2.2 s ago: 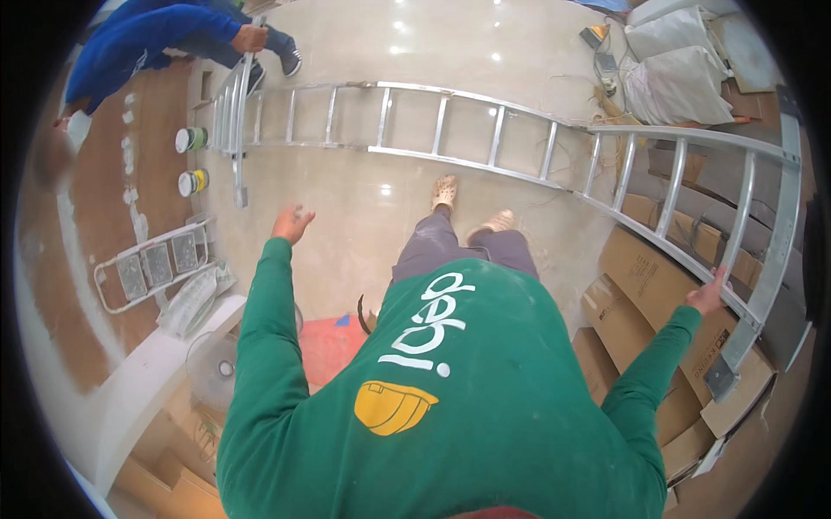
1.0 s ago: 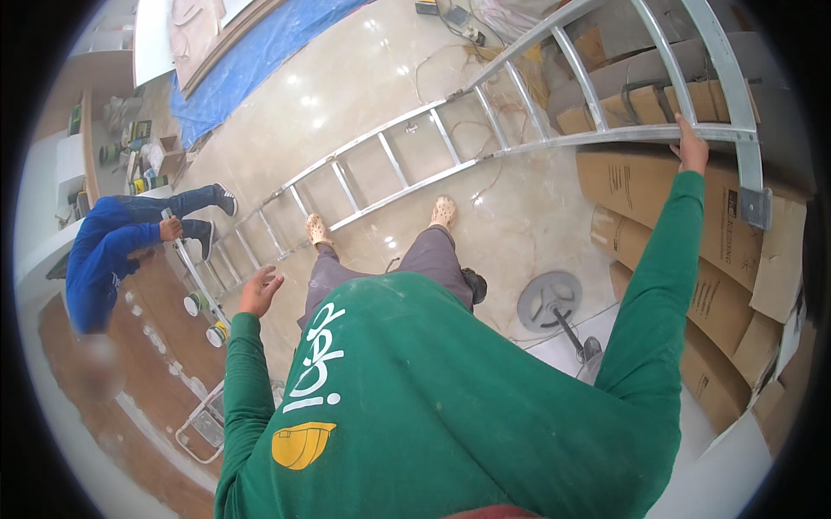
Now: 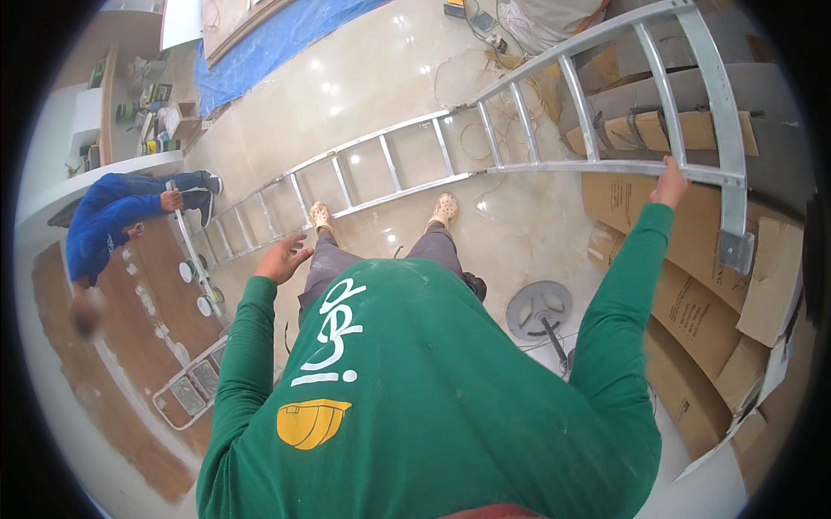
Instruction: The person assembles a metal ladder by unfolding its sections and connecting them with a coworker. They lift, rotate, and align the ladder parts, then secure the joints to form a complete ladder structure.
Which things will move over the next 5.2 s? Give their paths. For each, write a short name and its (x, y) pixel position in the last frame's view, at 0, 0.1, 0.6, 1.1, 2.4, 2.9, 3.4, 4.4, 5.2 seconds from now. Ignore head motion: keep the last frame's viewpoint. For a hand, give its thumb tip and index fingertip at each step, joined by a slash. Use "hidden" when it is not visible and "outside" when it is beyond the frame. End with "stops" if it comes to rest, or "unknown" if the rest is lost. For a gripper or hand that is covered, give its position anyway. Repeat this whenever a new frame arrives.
aluminum folding ladder: (296, 204) (300, 201) (292, 201) (289, 203) (242, 245) (234, 262) (230, 253) (241, 231) (236, 236)
left hand: (311, 250)/(302, 236) (317, 247)/(309, 231) (292, 268)/(286, 256) (278, 260)/(270, 252) (225, 301)/(221, 303) (231, 318)/(230, 313) (206, 320)/(208, 319) (138, 347)/(138, 347) (118, 356)/(117, 361)
right hand: (666, 155)/(669, 160) (663, 154)/(667, 157) (709, 153)/(711, 154) (714, 158)/(710, 158) (332, 200)/(342, 192) (246, 271)/(262, 263) (224, 273)/(240, 260) (244, 268)/(261, 260) (230, 261)/(257, 268)

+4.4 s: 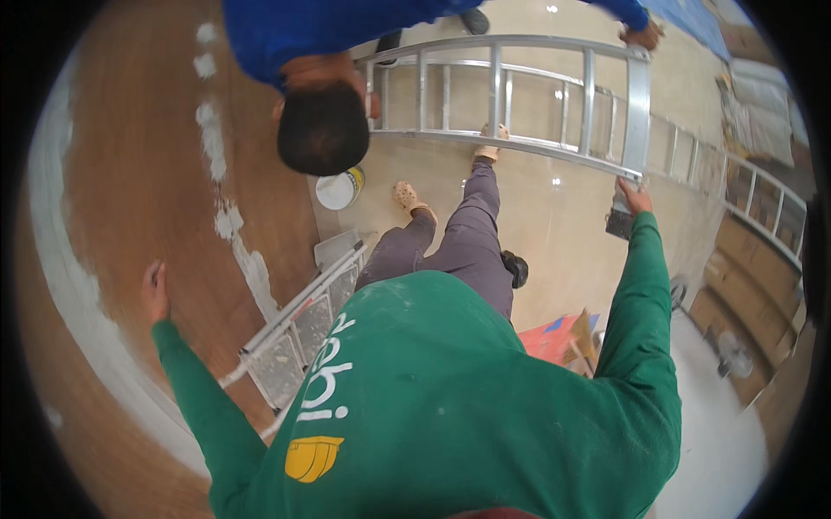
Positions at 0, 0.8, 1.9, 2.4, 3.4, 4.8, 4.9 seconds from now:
aluminum folding ladder: (604, 126) (605, 130) (602, 122) (603, 122) (599, 118) (219, 311) (273, 282)
left hand: (161, 267)/(156, 264) (97, 286)/(91, 299) (101, 285)/(98, 294) (103, 288)/(101, 293) (98, 286)/(97, 289) (175, 322)/(129, 258) (144, 281)/(121, 248)
right hand: (618, 180)/(635, 184) (622, 164)/(627, 189) (625, 161)/(630, 187) (620, 164)/(627, 187) (619, 161)/(625, 184) (148, 250)/(168, 226) (140, 246)/(155, 226)

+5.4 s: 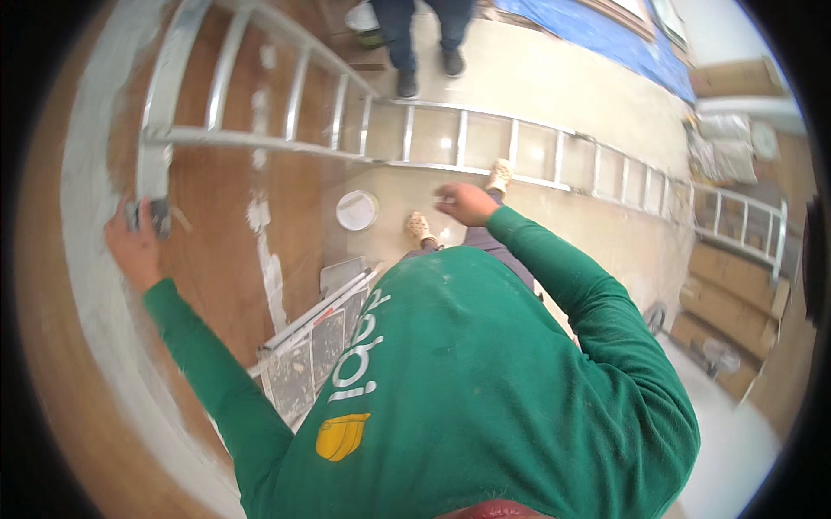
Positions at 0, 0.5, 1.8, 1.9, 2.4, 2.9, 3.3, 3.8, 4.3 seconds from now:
aluminum folding ladder: (579, 165) (610, 162) (579, 154) (578, 156) (588, 160) (592, 164) (600, 160) (641, 174) (726, 195)
left hand: (143, 202)/(124, 200) (152, 185)/(125, 181) (539, 199)/(532, 185) (538, 200)/(528, 187) (543, 205)/(536, 196) (549, 211)/(538, 199) (586, 217)/(576, 205) (612, 242)/(598, 238) (659, 208)/(649, 200)
right hand: (436, 208)/(438, 197) (587, 254)/(589, 257) (605, 211)/(605, 196) (604, 212)/(603, 202) (610, 212)/(609, 209) (609, 216)/(608, 215) (609, 210)/(605, 210) (681, 246)/(679, 252) (769, 241)/(767, 251)

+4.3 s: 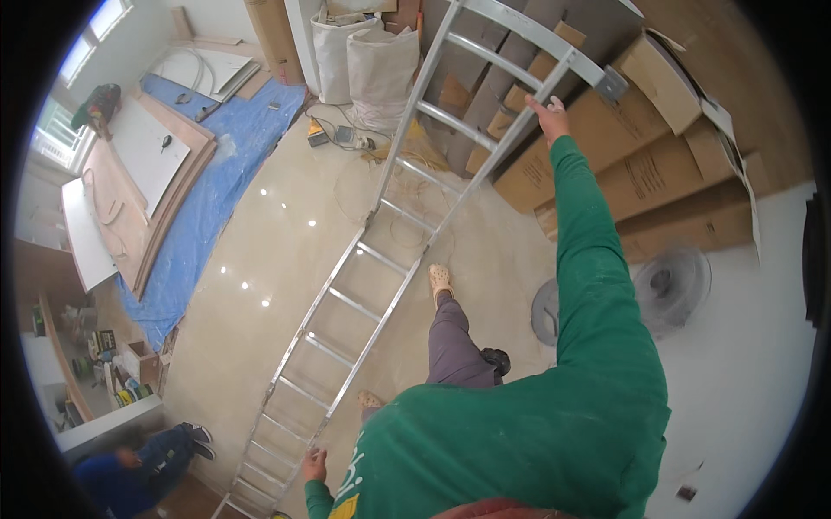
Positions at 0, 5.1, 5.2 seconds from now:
aluminum folding ladder: (304, 396) (555, 354) (557, 355)
left hand: (326, 451)/(318, 450) (546, 241)/(532, 236) (547, 239)/(533, 234)
right hand: (530, 100)/(553, 101) (489, 114)/(469, 98) (483, 111)/(464, 96)

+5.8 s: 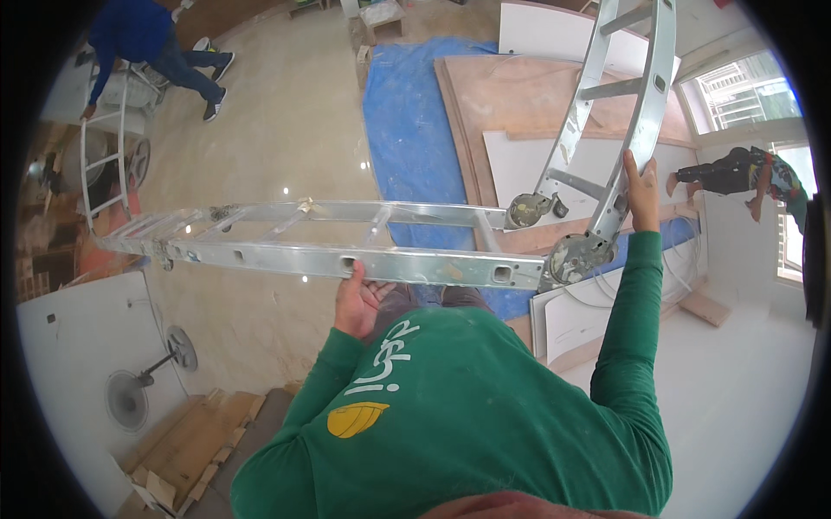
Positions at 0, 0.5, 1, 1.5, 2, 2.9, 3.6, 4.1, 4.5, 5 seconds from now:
aluminum folding ladder: (188, 234) (187, 282) (172, 306) (163, 305) (134, 303) (119, 328) (95, 302) (101, 274) (108, 251) (107, 277)
left hand: (356, 260)/(378, 253) (353, 261)/(372, 254) (361, 273)/(381, 275) (345, 268)/(341, 290) (248, 263)/(231, 262) (141, 270)/(136, 270) (112, 263)/(108, 255) (147, 249)/(135, 248) (157, 232)/(146, 233) (145, 241)/(132, 256)
right hand: (627, 155)/(634, 157) (568, 241)/(546, 225) (479, 244)/(483, 232) (496, 252)/(500, 262) (512, 244)/(513, 268) (475, 167)/(460, 185) (297, 171)/(309, 189) (324, 160)/(335, 178) (330, 152)/(335, 169) (353, 177)/(353, 186)

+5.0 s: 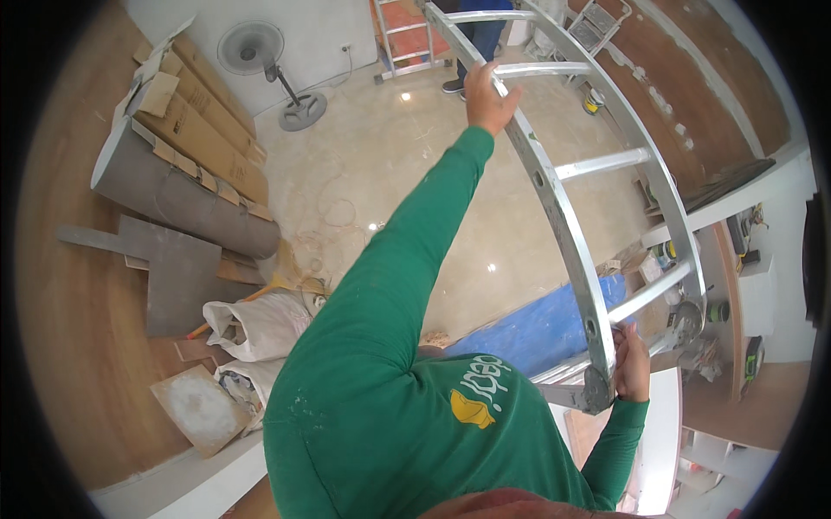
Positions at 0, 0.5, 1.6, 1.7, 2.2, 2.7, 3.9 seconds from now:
aluminum folding ladder: (500, 39) (584, 110) (609, 131) (610, 134) (619, 132) (626, 133) (557, 49)
left hand: (522, 88)/(497, 67) (549, 131)/(541, 134) (558, 133)/(544, 138) (559, 135)/(544, 141) (551, 129)/(540, 132) (540, 127)/(529, 121) (582, 148)/(563, 152)
right hand: (636, 322)/(616, 316) (587, 391)/(604, 378) (595, 389)/(598, 371) (596, 390)/(600, 371) (603, 396)/(620, 360) (585, 410)/(603, 395) (645, 371)/(640, 360)

